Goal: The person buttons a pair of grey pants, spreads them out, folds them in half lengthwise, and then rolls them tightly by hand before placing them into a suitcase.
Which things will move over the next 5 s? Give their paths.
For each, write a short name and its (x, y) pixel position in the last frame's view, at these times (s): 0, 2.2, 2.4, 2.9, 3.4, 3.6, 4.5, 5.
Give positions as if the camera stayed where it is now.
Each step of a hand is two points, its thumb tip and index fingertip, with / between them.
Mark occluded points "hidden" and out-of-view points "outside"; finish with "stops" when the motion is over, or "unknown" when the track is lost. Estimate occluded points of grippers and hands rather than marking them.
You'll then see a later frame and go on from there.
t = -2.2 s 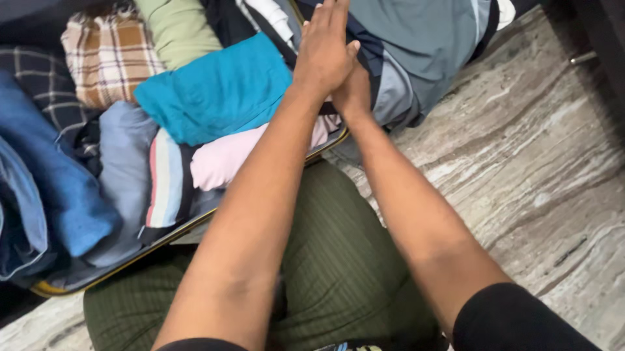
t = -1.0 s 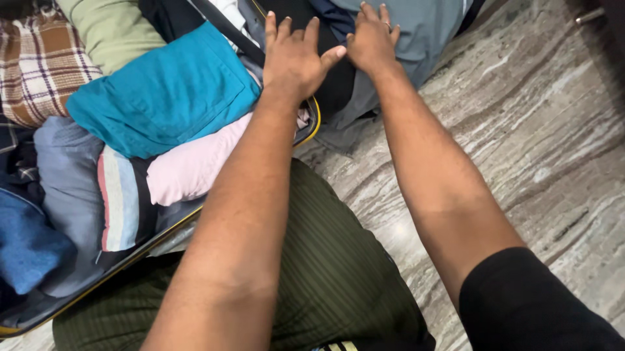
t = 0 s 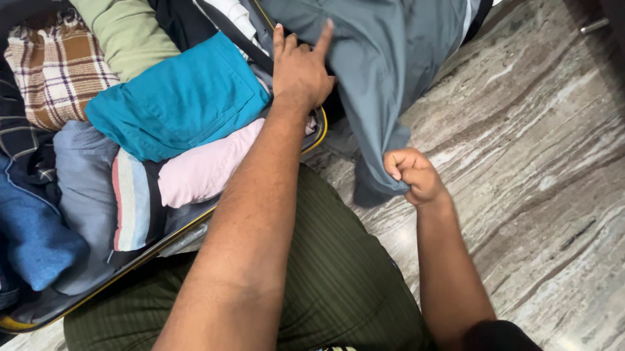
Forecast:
grey pants: (376, 63) (239, 71) (140, 190) (137, 297) (115, 309) (144, 263) (143, 275) (144, 280)
left hand: (335, 76)/(328, 18) outside outside outside (95, 207)/(86, 196) (143, 209)/(122, 201) (154, 208)/(150, 194) (177, 198)/(169, 194)
right hand: (400, 178)/(401, 178) (402, 209)/(402, 170) (360, 235)/(363, 220) (290, 329)/(286, 298) (178, 204)/(170, 191) (192, 203)/(193, 175) (182, 184)/(194, 181) (182, 194)/(185, 185)

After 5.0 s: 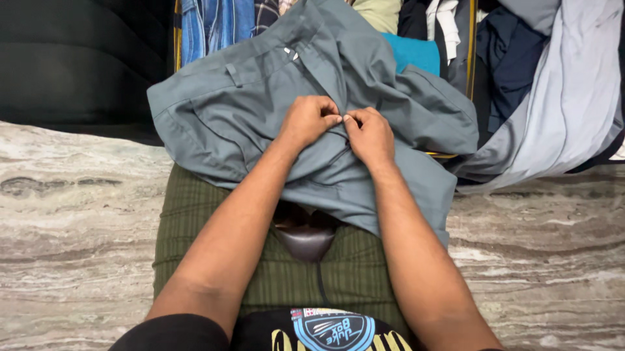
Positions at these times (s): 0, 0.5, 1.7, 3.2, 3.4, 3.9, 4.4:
left hand: (339, 118)/(335, 113) (337, 115)/(331, 112) (284, 77)/(283, 79) (315, 129)/(316, 115) (310, 136)/(315, 116) (306, 129)/(309, 112) (308, 123)/(307, 112)
right hand: (347, 117)/(348, 115) (338, 124)/(350, 116) (342, 145)/(354, 140) (318, 122)/(326, 106) (328, 127)/(332, 104) (327, 126)/(327, 114) (318, 129)/(322, 126)

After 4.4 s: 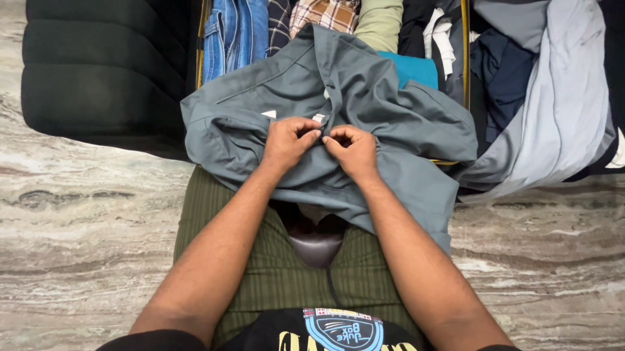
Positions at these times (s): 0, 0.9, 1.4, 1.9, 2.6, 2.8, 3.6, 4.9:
grey pants: (327, 151) (325, 153) (325, 154) (324, 156) (324, 156) (324, 155) (323, 157) (318, 143)
left hand: (317, 133)/(316, 123) (319, 134)/(321, 125) (317, 133)/(318, 124) (316, 133)/(317, 110) (319, 137)/(320, 124) (317, 134)/(320, 122) (316, 132)/(318, 120) (281, 105)/(276, 95)
right hand: (326, 139)/(330, 137) (325, 136)/(328, 137) (328, 136)/(331, 132) (326, 137)/(329, 132) (329, 138)/(329, 133) (324, 142)/(327, 132) (329, 133)/(331, 121) (325, 143)/(322, 126)

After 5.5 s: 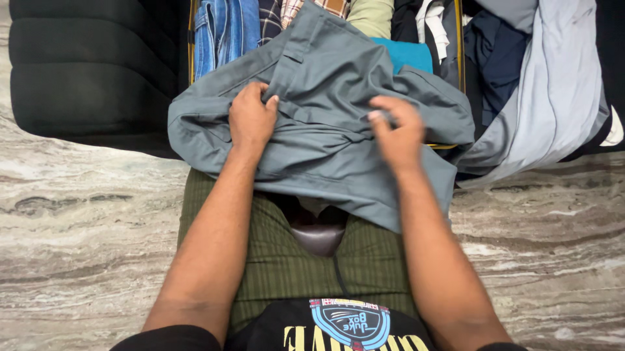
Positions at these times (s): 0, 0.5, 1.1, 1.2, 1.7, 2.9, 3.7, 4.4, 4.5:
grey pants: (322, 135) (337, 136) (338, 132) (332, 127) (305, 119) (291, 129) (303, 137) (297, 146) (298, 140)
left hand: (275, 97)/(265, 89) (267, 71)/(259, 61) (243, 56)/(231, 52) (222, 46)/(208, 41) (162, 51)/(147, 40) (118, 187)/(117, 190) (115, 175)/(105, 160) (150, 82)/(130, 66) (176, 50)/(151, 28)
right hand: (374, 116)/(377, 104) (471, 133)/(482, 125) (461, 140)/(473, 117) (458, 136)/(475, 113) (429, 139)/(446, 114) (412, 181)/(429, 149) (467, 251)/(471, 256) (466, 161)/(473, 153) (460, 139)/(472, 126)

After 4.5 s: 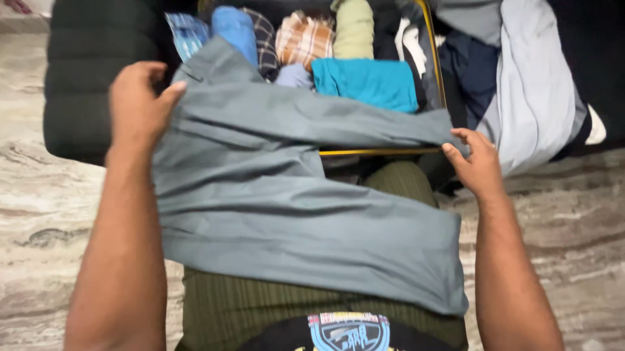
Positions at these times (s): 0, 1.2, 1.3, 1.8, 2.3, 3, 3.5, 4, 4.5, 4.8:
grey pants: (293, 161) (284, 153) (284, 154) (284, 152) (282, 158) (284, 156) stops
left hand: (180, 89)/(159, 72) (113, 29)/(97, 22) (115, 37)/(100, 32) (118, 41)/(108, 42) (129, 51)/(118, 51) (122, 73)/(102, 55) (117, 72)/(99, 60) (128, 76)/(109, 58) (127, 93)/(125, 84) (176, 89)/(182, 68)
right hand: (443, 150)/(453, 137) (445, 94)/(438, 77) (451, 93)/(443, 78) (514, 95)/(510, 85) (482, 92)/(491, 82) (473, 89)/(464, 88) (521, 80)/(535, 81) (491, 113)/(469, 113) (470, 110)/(479, 102) (467, 118)/(460, 121)

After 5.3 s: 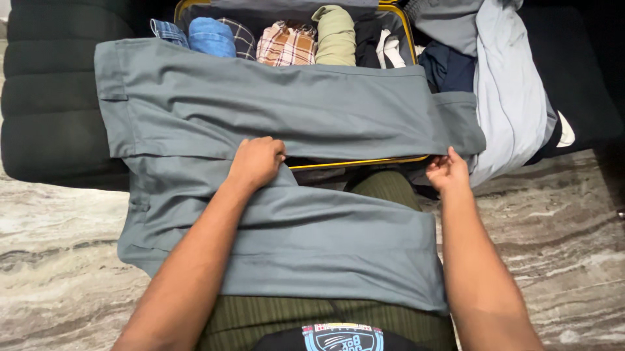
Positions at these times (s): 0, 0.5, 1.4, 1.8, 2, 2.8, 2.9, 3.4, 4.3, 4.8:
grey pants: (278, 156) (279, 169) (276, 167) (269, 172) (270, 168) (269, 173) (270, 171) (272, 164) (293, 151) (288, 151)
left hand: (283, 157)/(280, 156) (293, 192)/(294, 164) (286, 190)/(284, 181) (164, 219)/(136, 198) (143, 246)/(113, 232) (117, 262)/(85, 234) (121, 260)/(91, 230) (108, 255)/(101, 246) (127, 179)/(127, 164) (87, 225)/(90, 219)
right hand: (451, 144)/(445, 148) (432, 239)/(427, 228) (420, 265)/(424, 255) (421, 288)/(409, 295) (447, 259)/(431, 257) (576, 206)/(558, 194) (596, 193)/(578, 178) (601, 181)/(584, 165) (595, 131)/(587, 113) (568, 164)/(558, 154)

